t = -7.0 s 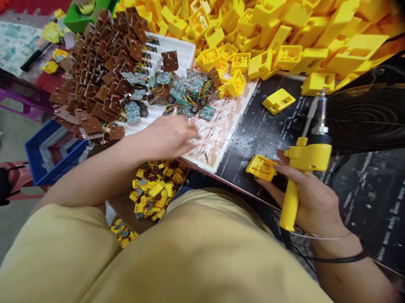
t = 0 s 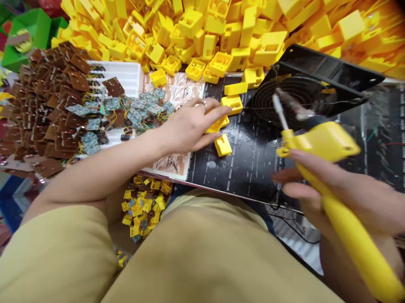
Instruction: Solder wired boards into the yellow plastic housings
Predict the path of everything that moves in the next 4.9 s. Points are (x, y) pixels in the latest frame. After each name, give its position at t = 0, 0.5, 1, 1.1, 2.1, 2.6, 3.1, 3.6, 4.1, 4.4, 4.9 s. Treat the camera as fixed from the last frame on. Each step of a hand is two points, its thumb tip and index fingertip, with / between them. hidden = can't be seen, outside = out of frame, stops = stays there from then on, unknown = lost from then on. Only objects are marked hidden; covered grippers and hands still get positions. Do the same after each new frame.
yellow soldering gun: hidden (241, 146) (242, 142) (248, 145) (255, 139) (228, 137) (247, 144) (224, 105) (214, 109) (206, 115) (255, 138)
yellow plastic housing: (223, 146) (187, 164) (195, 165) (200, 170) stops
yellow plastic housing: hidden (222, 150) (221, 162) (224, 166) (223, 169) (216, 165) (222, 169) stops
yellow plastic housing: hidden (183, 128) (183, 128) (183, 128) (183, 128) (183, 128) (183, 128) (183, 128) (197, 139) (202, 139) (209, 148)
wired circuit board: hidden (185, 115) (185, 115) (185, 115) (133, 43) (169, 128) (173, 166) (172, 164) (174, 165) (174, 165) (178, 168)
left hand: (214, 137)/(227, 118) (188, 175)/(191, 147) (196, 169)/(190, 149) (183, 160)/(182, 149) (148, 45)/(154, 65) (164, 133)/(164, 129) (176, 144)/(184, 138) (178, 143)/(178, 145) (181, 144)/(187, 142) (184, 143)/(186, 145) (194, 142)/(195, 144)

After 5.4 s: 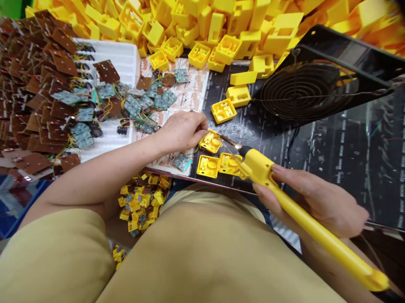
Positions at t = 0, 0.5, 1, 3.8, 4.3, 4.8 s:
yellow soldering gun: (261, 171) (253, 170) (250, 170) (256, 171) (270, 163) (287, 154)
right hand: (251, 186)/(261, 172) (251, 181)/(252, 183) (252, 185)/(256, 185) (258, 188)/(262, 187) unknown

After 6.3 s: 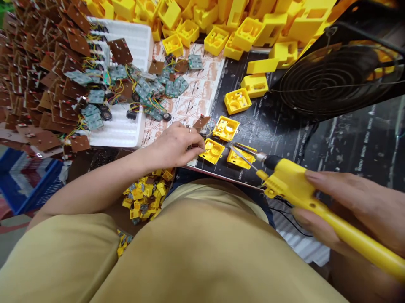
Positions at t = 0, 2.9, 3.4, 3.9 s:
yellow soldering gun: (293, 185) hidden hidden (288, 173)
left hand: (199, 149)/(200, 152) (201, 142)/(200, 145) (201, 141)/(199, 143) (201, 140)/(198, 143)

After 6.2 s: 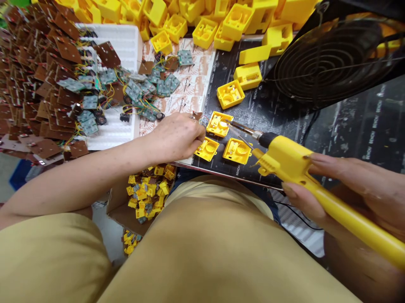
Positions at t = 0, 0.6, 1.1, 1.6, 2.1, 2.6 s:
yellow soldering gun: hidden hidden (271, 132) (281, 127) (281, 126) (281, 116)
yellow plastic housing: (230, 94) (230, 94) (231, 95) (207, 144) (213, 142) (213, 142)
wired circuit board: (185, 57) (185, 57) (185, 57) (185, 57) (185, 57) (179, 6)
left hand: (195, 138)/(195, 144) (215, 158)/(229, 134) (208, 116)/(216, 97) (199, 149)/(214, 117) (192, 87)/(190, 85) (172, 18)/(175, 4)

